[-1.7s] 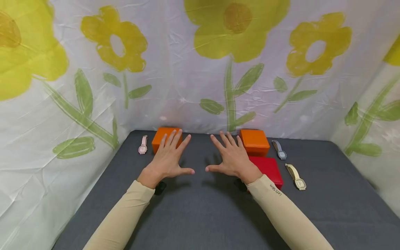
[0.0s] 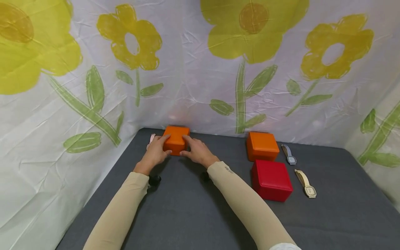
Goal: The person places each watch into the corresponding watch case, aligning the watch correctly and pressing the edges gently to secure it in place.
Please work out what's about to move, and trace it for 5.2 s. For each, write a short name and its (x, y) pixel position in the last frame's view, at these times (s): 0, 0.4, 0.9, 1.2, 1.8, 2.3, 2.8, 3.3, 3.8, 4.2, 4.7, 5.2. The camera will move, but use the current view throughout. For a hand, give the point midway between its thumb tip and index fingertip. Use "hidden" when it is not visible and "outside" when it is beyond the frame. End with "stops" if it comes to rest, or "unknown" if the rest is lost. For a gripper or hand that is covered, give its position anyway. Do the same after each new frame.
orange watch box: (176, 140) (176, 141) (178, 142) (183, 143) (195, 147) stops
left hand: (167, 142) (166, 141) (169, 142) (175, 144) (187, 149) (186, 149) (185, 152) (185, 152) (185, 152) (185, 151) stops
right hand: (178, 144) (178, 142) (181, 143) (187, 145) (200, 149) stops

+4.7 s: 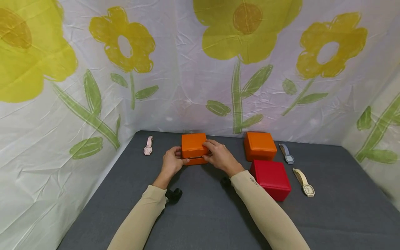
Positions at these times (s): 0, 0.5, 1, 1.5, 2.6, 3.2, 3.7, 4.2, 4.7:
left hand: (182, 153) (181, 151) (181, 151) (181, 152) (182, 153) (182, 153) (177, 149) (159, 148) (145, 151)
right hand: (199, 150) (199, 149) (197, 142) (197, 134) (197, 121) (203, 122) (202, 140) (196, 151) (194, 152)

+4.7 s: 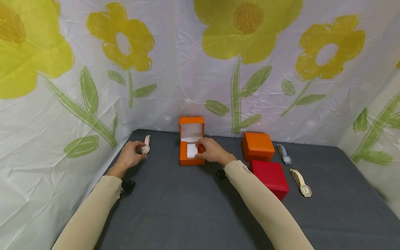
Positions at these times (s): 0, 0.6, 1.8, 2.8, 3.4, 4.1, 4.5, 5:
pink watch: (145, 149) (146, 148) (149, 147) (174, 146) (188, 148) (191, 151) stops
left hand: (143, 150) (143, 149) (145, 149) (170, 147) (183, 150) (186, 153) stops

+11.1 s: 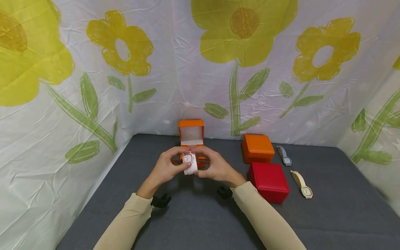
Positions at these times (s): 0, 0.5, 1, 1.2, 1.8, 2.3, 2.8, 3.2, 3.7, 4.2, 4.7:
pink watch: (188, 159) (189, 159) (191, 156) (190, 154) stops
white watch pillow: (191, 165) (192, 165) (193, 162) (192, 159) (193, 154) stops
left hand: (187, 158) (188, 159) (186, 160) (187, 157) (187, 152) (187, 152) (187, 152) (187, 152) (181, 153) stops
right hand: (189, 161) (190, 161) (191, 159) (190, 156) (190, 151) (191, 152) (191, 152) (192, 151) (199, 130) (195, 122) (194, 124)

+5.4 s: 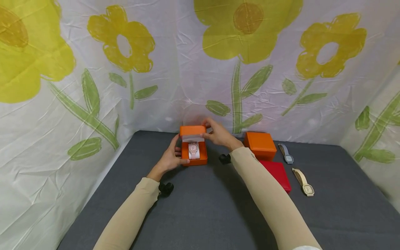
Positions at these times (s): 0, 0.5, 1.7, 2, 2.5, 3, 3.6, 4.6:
orange watch box: (194, 147) (194, 149) (194, 149) (194, 150) (194, 149) (191, 148) (173, 144) (169, 142)
left hand: (181, 147) (181, 146) (183, 151) (183, 151) (183, 151) (178, 150) (160, 145) (157, 140)
right hand: (198, 130) (196, 135) (196, 150) (196, 151) (198, 149) (197, 147) (180, 143) (180, 145)

